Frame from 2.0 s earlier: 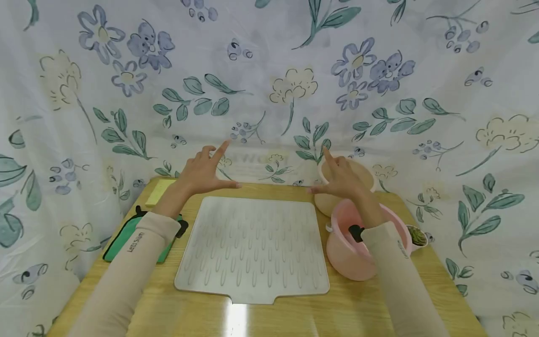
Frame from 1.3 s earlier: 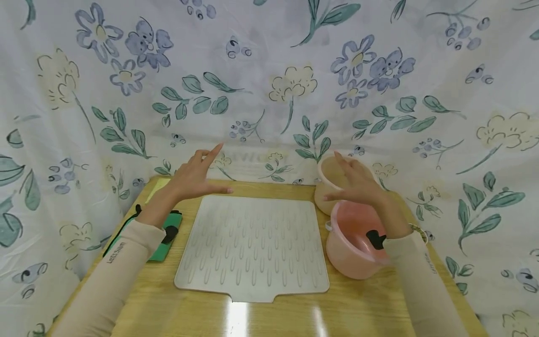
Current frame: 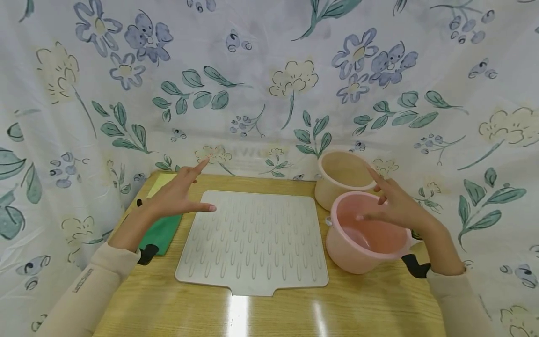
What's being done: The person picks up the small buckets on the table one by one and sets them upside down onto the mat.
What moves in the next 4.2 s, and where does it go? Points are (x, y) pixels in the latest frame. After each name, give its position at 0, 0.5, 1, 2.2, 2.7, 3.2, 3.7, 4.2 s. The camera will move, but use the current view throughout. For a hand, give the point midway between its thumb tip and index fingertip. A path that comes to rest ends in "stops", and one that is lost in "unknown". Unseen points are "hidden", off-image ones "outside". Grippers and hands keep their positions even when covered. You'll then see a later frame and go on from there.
left hand: (206, 183) (198, 196) (195, 205) (185, 230) (182, 244) (182, 253) stops
right hand: (357, 189) (372, 204) (384, 215) (404, 235) (409, 243) (406, 242) (401, 237) (402, 235)

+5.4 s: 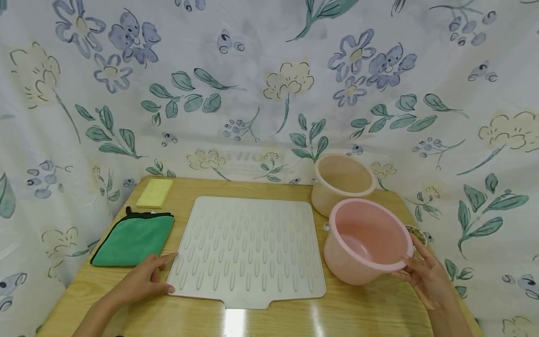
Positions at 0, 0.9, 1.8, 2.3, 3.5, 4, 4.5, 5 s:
pink plastic bucket: (366, 242) (364, 239) (348, 236) (329, 233) (308, 233) (302, 233) (299, 232) (293, 231)
left hand: (171, 271) (171, 271) (170, 271) (171, 271) (177, 267) (183, 255) (192, 240) (199, 232)
right hand: (403, 245) (405, 250) (386, 248) (368, 245) (347, 246) (341, 247) (337, 245) (332, 246)

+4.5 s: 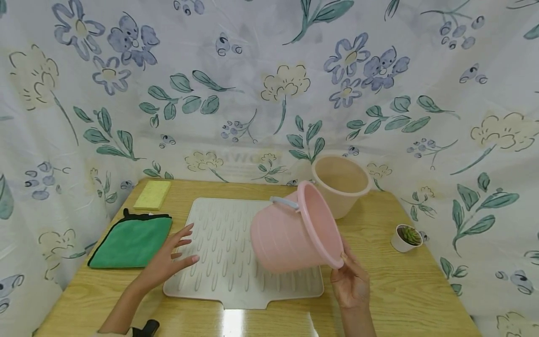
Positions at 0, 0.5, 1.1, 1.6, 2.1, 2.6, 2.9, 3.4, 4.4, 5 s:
pink plastic bucket: (296, 231) (291, 231) (286, 231) (282, 232) (279, 233) (274, 235) (272, 236) (265, 237) (267, 232) (251, 230)
left hand: (190, 240) (197, 232) (203, 231) (209, 230) (224, 227) (228, 223) (228, 226) (219, 235) (226, 235) (226, 240)
right hand: (334, 244) (330, 245) (324, 245) (320, 246) (317, 247) (313, 251) (312, 257) (307, 261) (300, 262) (313, 245)

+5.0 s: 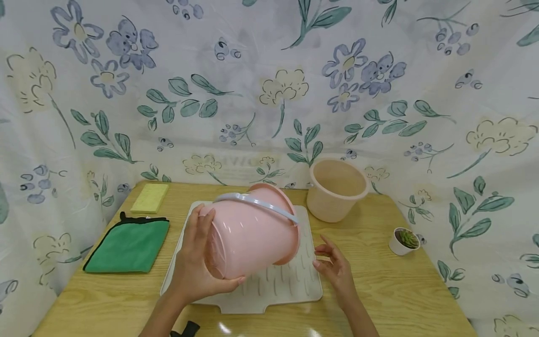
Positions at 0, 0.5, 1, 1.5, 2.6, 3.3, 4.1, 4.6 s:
pink plastic bucket: (249, 233) (238, 236) (221, 238) (206, 238) stops
left hand: (224, 244) (219, 248) (204, 252) (192, 251) (202, 242) (213, 222) (217, 217) (217, 217)
right hand: (312, 248) (318, 243) (331, 235) (346, 224) (357, 212) (356, 206) (364, 195) (360, 192)

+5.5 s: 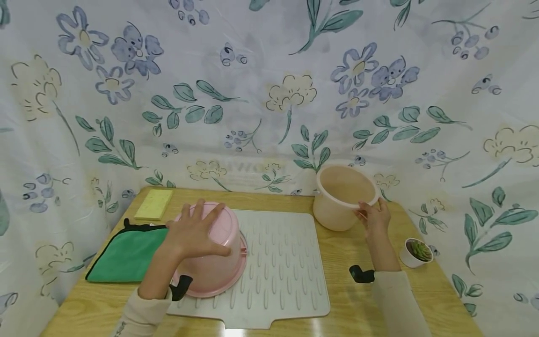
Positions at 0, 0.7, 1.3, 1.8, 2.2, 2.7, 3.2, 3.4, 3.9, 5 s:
beige plastic bucket: (344, 197) (345, 198) (350, 201) (353, 203) (353, 206) (351, 208) (351, 213) (350, 214) (349, 218) (346, 226)
left hand: (221, 226) (220, 226) (222, 226) (222, 225) (221, 222) (223, 218) (224, 216) (224, 216) (224, 216) (243, 224)
right hand: (365, 198) (364, 198) (374, 204) (381, 210) (384, 213) (384, 225) (384, 233) (383, 233) (384, 239) (377, 255)

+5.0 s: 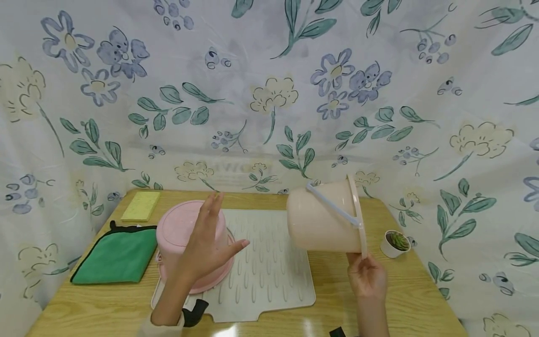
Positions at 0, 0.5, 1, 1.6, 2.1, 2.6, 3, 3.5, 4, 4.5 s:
beige plastic bucket: (327, 218) (324, 222) (319, 224) (312, 228) (308, 233) (300, 235) (293, 237) (290, 237) (289, 233) (283, 226)
left hand: (229, 218) (237, 221) (244, 222) (252, 224) (252, 222) (252, 226) (245, 230) (241, 232) (245, 227) (248, 226)
right hand: (357, 244) (351, 249) (347, 257) (338, 262) (334, 265) (327, 268) (321, 272) (316, 272) (314, 267) (310, 256)

